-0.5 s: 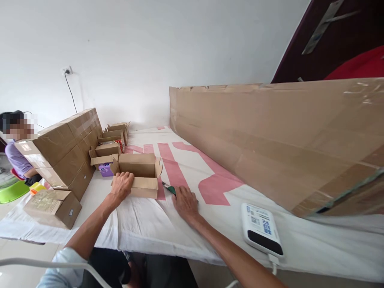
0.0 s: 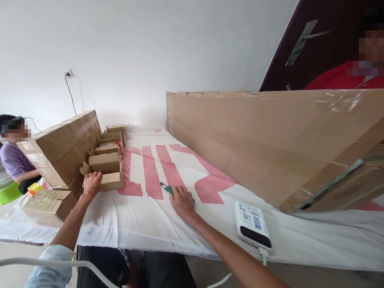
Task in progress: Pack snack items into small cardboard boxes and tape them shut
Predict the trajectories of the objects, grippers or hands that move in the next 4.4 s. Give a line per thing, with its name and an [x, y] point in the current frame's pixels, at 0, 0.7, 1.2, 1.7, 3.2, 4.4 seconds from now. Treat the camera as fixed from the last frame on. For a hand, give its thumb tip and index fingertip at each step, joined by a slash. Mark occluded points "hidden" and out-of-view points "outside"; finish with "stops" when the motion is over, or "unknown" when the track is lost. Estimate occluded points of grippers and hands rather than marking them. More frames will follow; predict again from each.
small open cardboard box: [106, 170] [102, 172] [101, 176] stops
small cardboard box with clear tape: [50, 207] [50, 207] [50, 207] [50, 207] [104, 216] [116, 215]
left hand: [97, 181]/[102, 180] [96, 186]/[97, 176] [99, 186]/[103, 176] [91, 201]/[94, 190] [82, 211]/[82, 206] [89, 214]/[92, 207]

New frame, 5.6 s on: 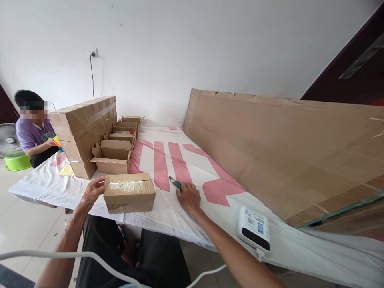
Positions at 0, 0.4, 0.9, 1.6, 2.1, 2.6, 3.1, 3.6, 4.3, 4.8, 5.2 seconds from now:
green utility knife: [178, 185] [178, 185] [178, 185] [175, 181] [157, 186] [140, 190] [130, 188] [127, 187] [127, 183] [182, 170] [177, 188]
left hand: [112, 186]/[111, 181] [111, 184]/[112, 183] [112, 184]/[112, 184] [109, 186]/[109, 184] [110, 194]/[110, 189] [110, 196]/[112, 191] [111, 198]/[113, 192] [111, 197]/[113, 192] [109, 195]/[111, 190] [109, 192]/[111, 183] [111, 200]/[109, 175]
right hand: [180, 188]/[180, 186] [180, 188]/[179, 186] [179, 187]/[178, 183] [170, 179]/[168, 180] [156, 185]/[155, 186] [140, 192]/[135, 190] [133, 190]/[126, 189] [130, 188]/[123, 188] [134, 183]/[132, 185] [181, 172]/[175, 170] [178, 190]/[176, 187]

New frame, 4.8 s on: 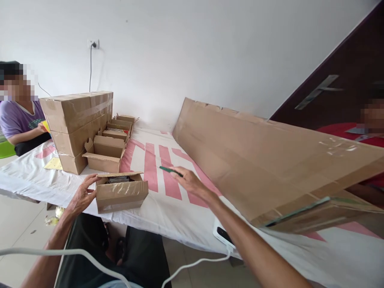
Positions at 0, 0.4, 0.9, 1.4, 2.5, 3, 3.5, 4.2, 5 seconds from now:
green utility knife: [173, 171] [165, 188] [171, 193] stops
left hand: [100, 188]/[103, 179] [102, 197]/[101, 171] [103, 199]/[101, 168] [101, 201]/[103, 170] [100, 179]/[103, 167] [99, 184]/[99, 178] [109, 197]/[99, 173] [109, 195]/[100, 172] [111, 194]/[107, 178]
right hand: [171, 174]/[165, 171] [166, 191]/[163, 187] [131, 191]/[130, 165] [129, 198]/[130, 167] [137, 179]/[137, 166] [146, 183]/[148, 175] [146, 188]/[145, 179] [145, 184]/[141, 175] [129, 181]/[129, 182]

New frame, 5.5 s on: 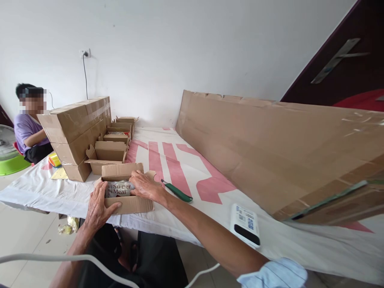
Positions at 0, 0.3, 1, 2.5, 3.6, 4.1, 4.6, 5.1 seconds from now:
white Super Meal snack packets: [121, 189] [120, 191] [120, 189] [124, 174] [125, 168] stops
left hand: [117, 200]/[109, 181] [117, 201]/[107, 181] [116, 202]/[104, 179] [116, 180]/[118, 175] [118, 176]/[117, 168] stops
right hand: [132, 191]/[133, 188] [131, 193]/[129, 188] [130, 184]/[130, 190] [135, 177]/[131, 173] [137, 171]/[135, 168] [134, 170]/[137, 168] stops

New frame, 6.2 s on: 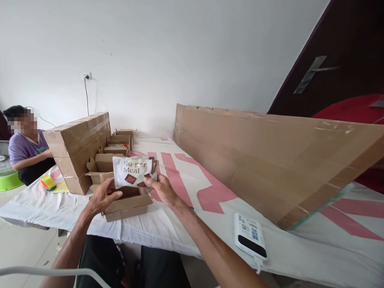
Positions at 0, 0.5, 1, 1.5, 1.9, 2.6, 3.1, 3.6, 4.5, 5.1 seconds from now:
small cardboard box with clear tape: [125, 201] [131, 201] [131, 204] [131, 204] [128, 201] [131, 197] [134, 199] [146, 178] [154, 167] [154, 167]
white Super Meal snack packets: [134, 172] [149, 166] [134, 174] [129, 178] [88, 152] [87, 162] [85, 183] [91, 187] [101, 195] [109, 184]
left hand: [122, 192]/[120, 181] [125, 229]/[131, 212] [125, 186]/[124, 176] [124, 185]/[122, 181] [88, 163]/[83, 159] [88, 171]/[82, 166] [84, 191]/[77, 188] [89, 194]/[83, 191] [99, 200]/[93, 196] [106, 187]/[101, 185]
right hand: [143, 177]/[142, 174] [156, 173]/[155, 170] [145, 179]/[143, 177] [138, 182]/[136, 176] [135, 219]/[134, 216] [140, 205]/[140, 204] [158, 191]/[156, 183] [173, 173]/[174, 169] [174, 169]/[178, 167] [168, 199]/[168, 198]

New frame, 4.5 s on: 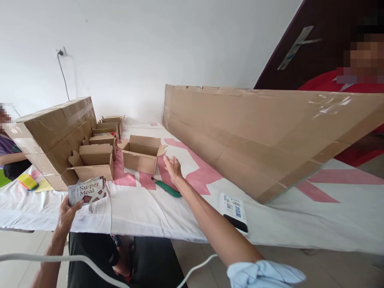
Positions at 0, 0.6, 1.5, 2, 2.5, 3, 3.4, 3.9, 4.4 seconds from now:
white Super Meal snack packets: [88, 192] [96, 178] [96, 175] [98, 171] [95, 175] stops
left hand: [84, 199]/[78, 194] [93, 183]/[87, 181] [102, 181]/[95, 170] [104, 177]/[97, 165] [101, 183]/[95, 171] [101, 191]/[98, 179] stops
right hand: [162, 157]/[166, 154] [157, 187]/[157, 185] [163, 190]/[162, 188] stops

